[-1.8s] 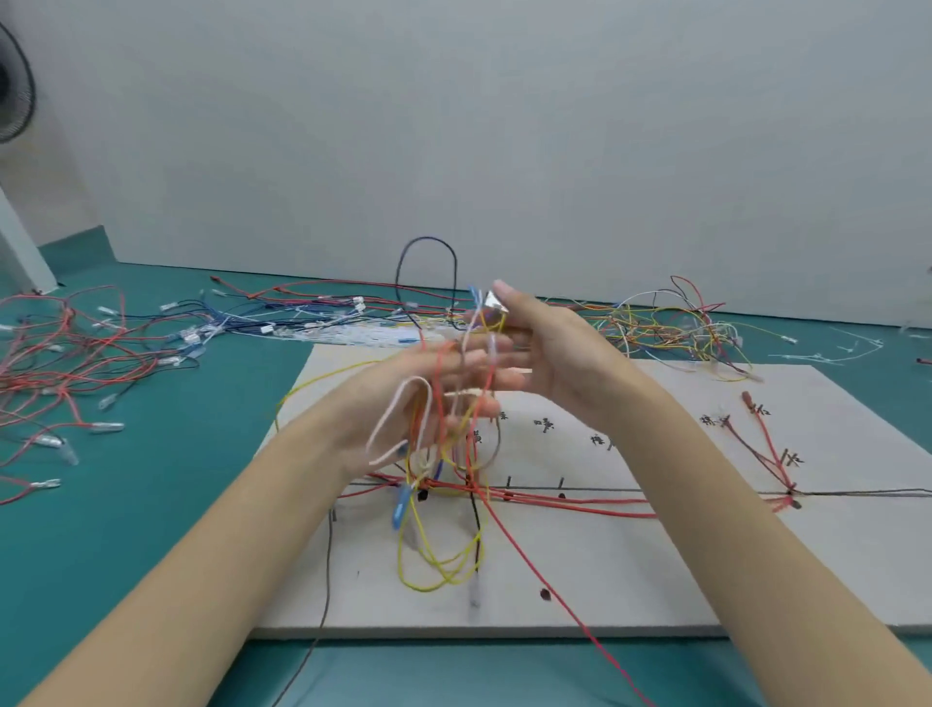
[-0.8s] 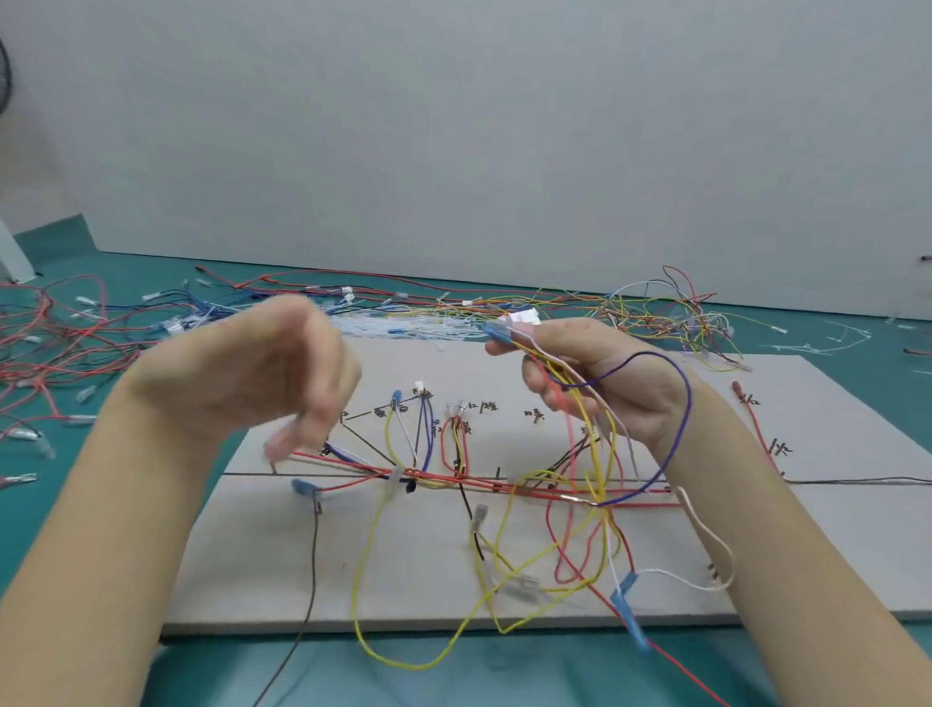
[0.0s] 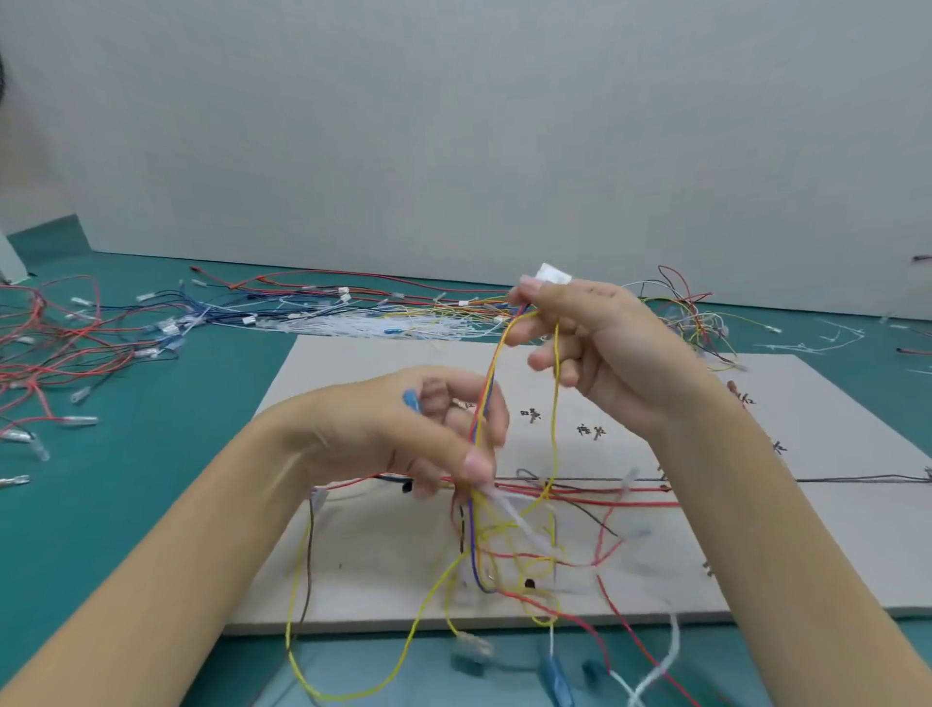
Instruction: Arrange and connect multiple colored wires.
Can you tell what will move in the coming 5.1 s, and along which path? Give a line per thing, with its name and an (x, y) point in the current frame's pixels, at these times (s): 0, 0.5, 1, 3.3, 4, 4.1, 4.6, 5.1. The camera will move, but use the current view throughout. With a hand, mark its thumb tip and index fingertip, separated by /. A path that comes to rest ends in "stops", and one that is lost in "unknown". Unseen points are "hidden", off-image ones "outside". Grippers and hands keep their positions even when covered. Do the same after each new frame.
multicolored wire harness with white connector: (484, 503) (519, 545) (477, 511) (342, 542) (373, 521) (373, 521) (369, 527) (335, 528)
short black wire with clear terminal: (462, 528) hidden hidden (432, 536) hidden hidden hidden (470, 498)
right hand: (521, 282)/(512, 302) (556, 254)/(533, 268) (551, 264)/(518, 294) (446, 527)/(432, 528) (462, 486)/(475, 491) (463, 485)/(473, 493) (469, 484)/(475, 496) (488, 486)/(482, 492)

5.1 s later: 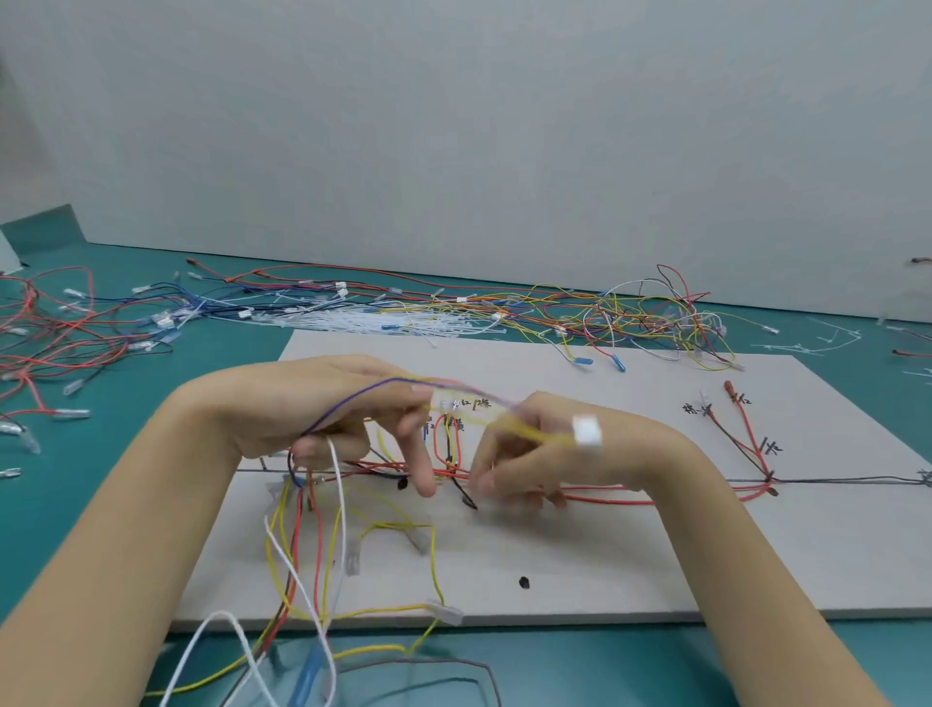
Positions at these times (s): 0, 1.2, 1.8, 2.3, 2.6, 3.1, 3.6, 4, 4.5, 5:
multicolored wire harness with white connector: (328, 525) (595, 515) (578, 529) (544, 545) (500, 552) (462, 554) (512, 538) (535, 519) (550, 521) (548, 527)
left hand: (435, 389)/(397, 424) (441, 468)/(461, 467) (327, 470)/(334, 465) (314, 504)/(323, 495) (419, 311)/(424, 339) (460, 362)/(459, 355) (456, 347)/(456, 349) (464, 344)/(447, 374) (489, 385)/(456, 415) (538, 423)/(545, 398)
right hand: (483, 484)/(477, 489) (610, 290)/(601, 292) (531, 329)/(535, 395) (479, 374)/(467, 450) (434, 394)/(433, 476) (412, 423)/(401, 471) (510, 328)/(482, 346) (570, 309)/(497, 275) (582, 307)/(523, 280) (563, 302)/(577, 267)

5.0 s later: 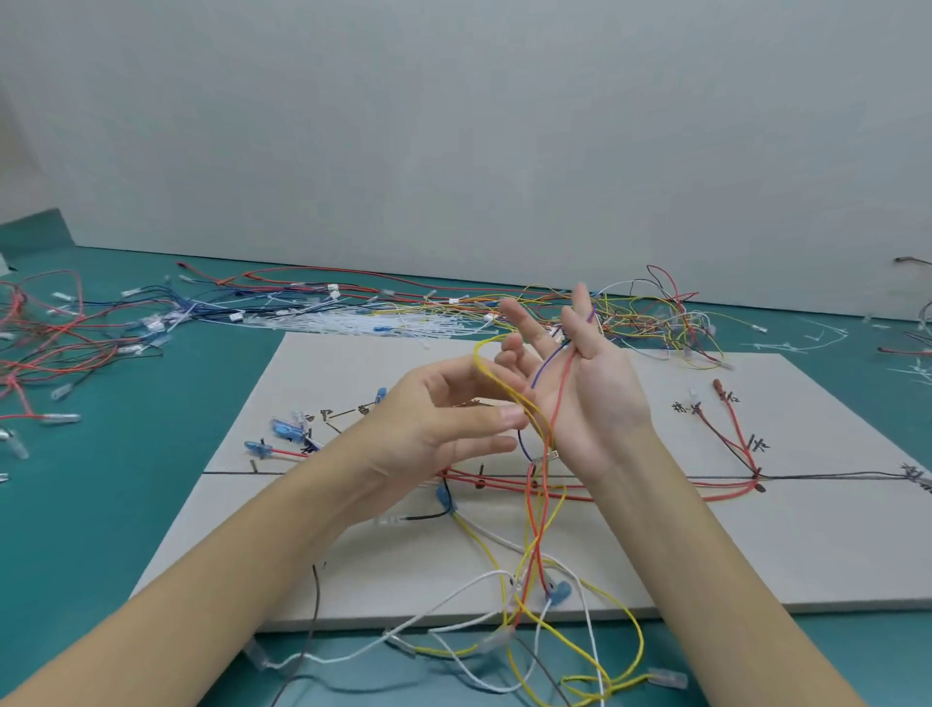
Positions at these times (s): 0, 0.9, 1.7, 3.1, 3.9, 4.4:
multicolored wire harness with white connector: (539, 525) (536, 530) (535, 531) (515, 523) (486, 518) (500, 480)
left hand: (528, 422)/(534, 398) (525, 485)/(561, 467) (535, 484)/(566, 445) (513, 387)/(502, 386) (463, 337)/(465, 360) (435, 350)/(426, 369)
right hand: (552, 302)/(566, 268) (548, 305)/(537, 271) (535, 314)/(506, 302) (516, 340)/(491, 340) (526, 352)/(512, 360) (576, 328)/(547, 336)

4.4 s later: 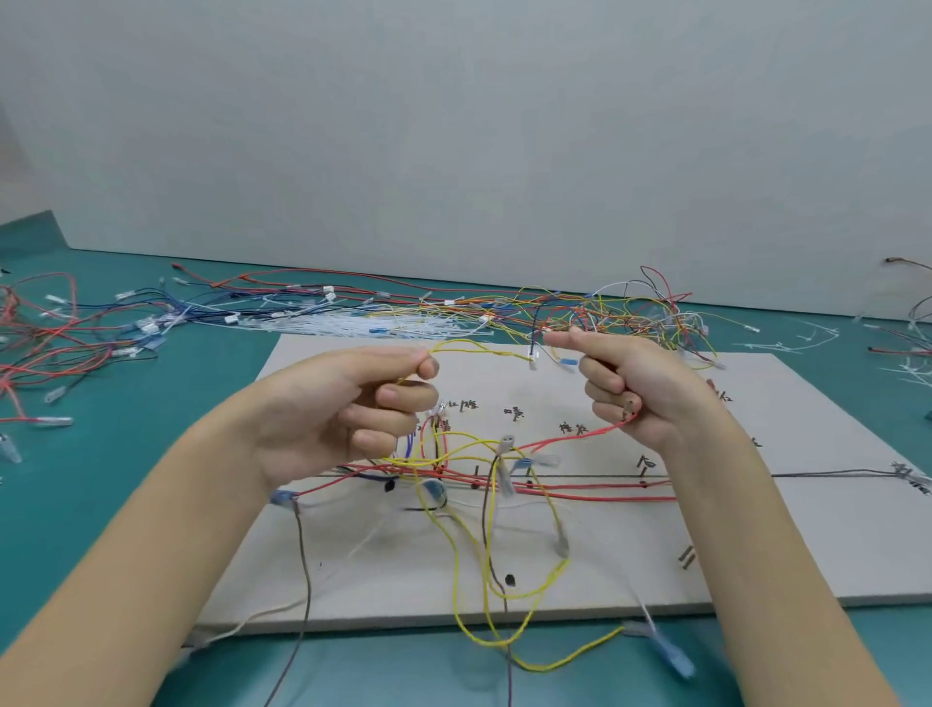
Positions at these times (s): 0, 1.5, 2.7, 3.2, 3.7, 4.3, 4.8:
multicolored wire harness with white connector: (495, 481) (521, 475) (512, 482) (499, 482) (489, 489) (488, 493) (492, 509)
left hand: (430, 352)/(421, 371) (522, 401)/(553, 400) (500, 411)/(505, 413) (466, 374)/(489, 381) (466, 392)/(509, 402) (483, 433)/(564, 424) unknown
right hand: (571, 329)/(542, 337) (550, 279)/(480, 307) (487, 393)/(472, 378) (489, 384)/(494, 387) (567, 303)/(541, 308) (495, 348)/(471, 352) (580, 289)/(581, 336)

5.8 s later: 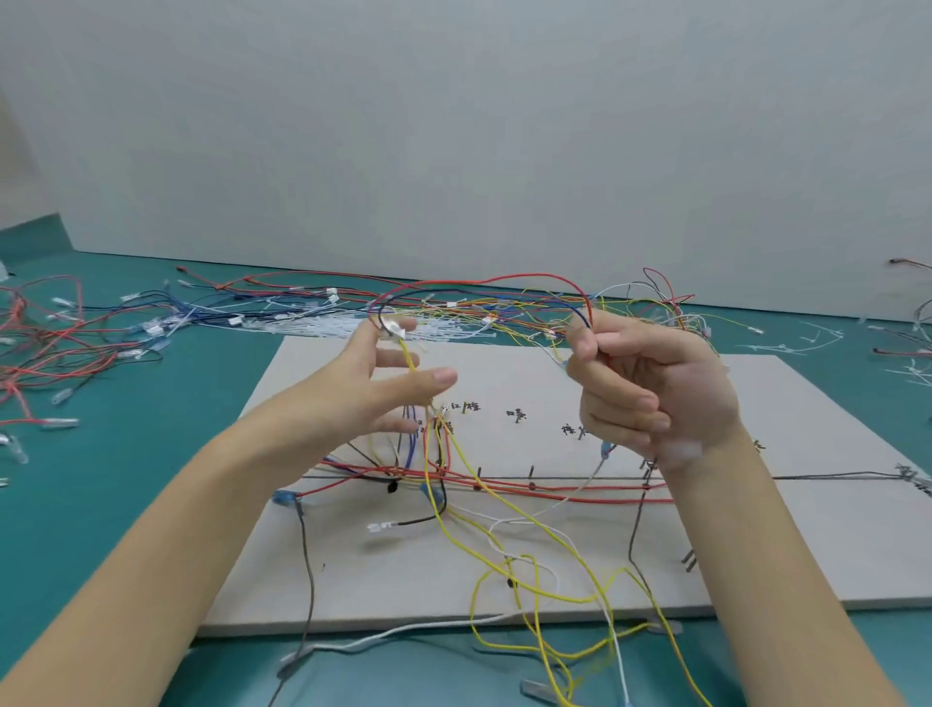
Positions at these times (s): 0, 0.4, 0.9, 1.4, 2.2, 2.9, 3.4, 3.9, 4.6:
multicolored wire harness with white connector: (488, 503) (489, 509) (485, 524) (440, 535) (302, 511) (349, 520) (330, 496) (302, 485) (319, 492)
left hand: (458, 370)/(434, 333) (385, 333)/(417, 316) (426, 348)/(436, 377) (379, 333)/(366, 347) (301, 408)/(319, 427) (380, 395)/(363, 401) (319, 435)/(314, 427) (263, 415)/(254, 429) (235, 474)/(238, 459)
right hand: (581, 346)/(566, 353) (618, 356)/(586, 357) (551, 374)/(527, 365) (514, 462)/(510, 471) (563, 443)/(550, 430) (401, 422)/(388, 454) (413, 435)/(398, 471) (424, 432)/(426, 470) (422, 467)/(433, 506)

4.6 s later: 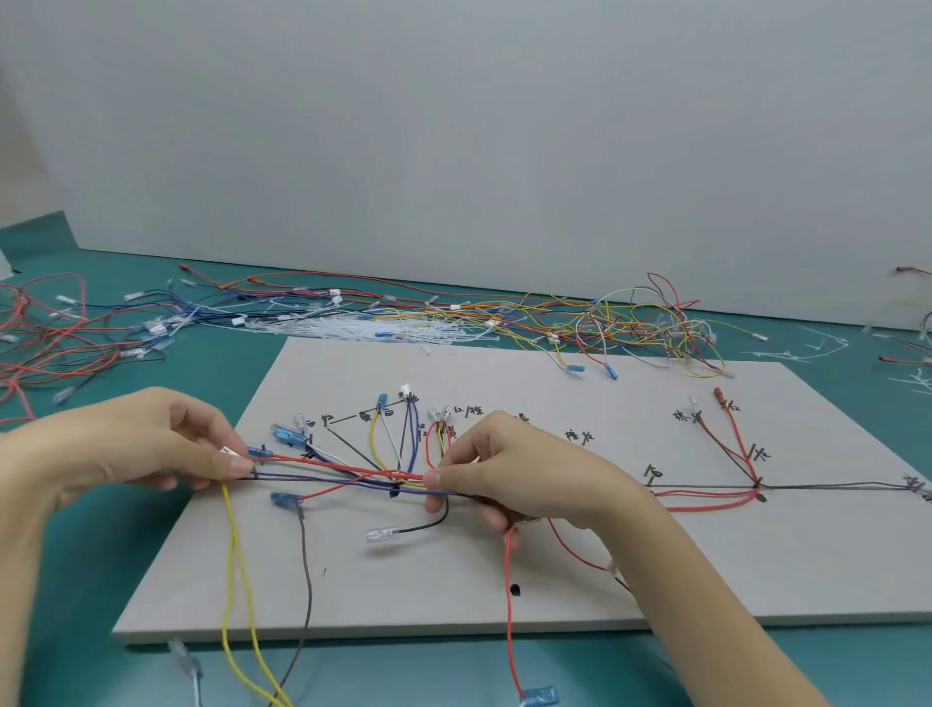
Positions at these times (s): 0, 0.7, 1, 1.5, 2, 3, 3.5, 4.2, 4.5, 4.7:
multicolored wire harness with white connector: (320, 496) (353, 490) (354, 489) (351, 490) (346, 497) (281, 541) (275, 491) stops
left hand: (236, 476)/(239, 460) (256, 500)/(236, 469) (261, 488)/(271, 456) (293, 491)/(295, 463) (291, 483)/(279, 504) (461, 469)/(461, 467) (495, 475)/(497, 491) (524, 469)/(531, 478) (527, 471)/(539, 478) (524, 468)/(539, 477)
right hand: (425, 471)/(435, 511) (517, 455)/(514, 470) (549, 449)/(540, 467) (552, 455)/(557, 460) (554, 471)/(565, 478) (560, 449)/(562, 457) (582, 476)/(578, 474) (612, 466)/(571, 454) (549, 428)/(527, 398) (557, 409)/(541, 372)

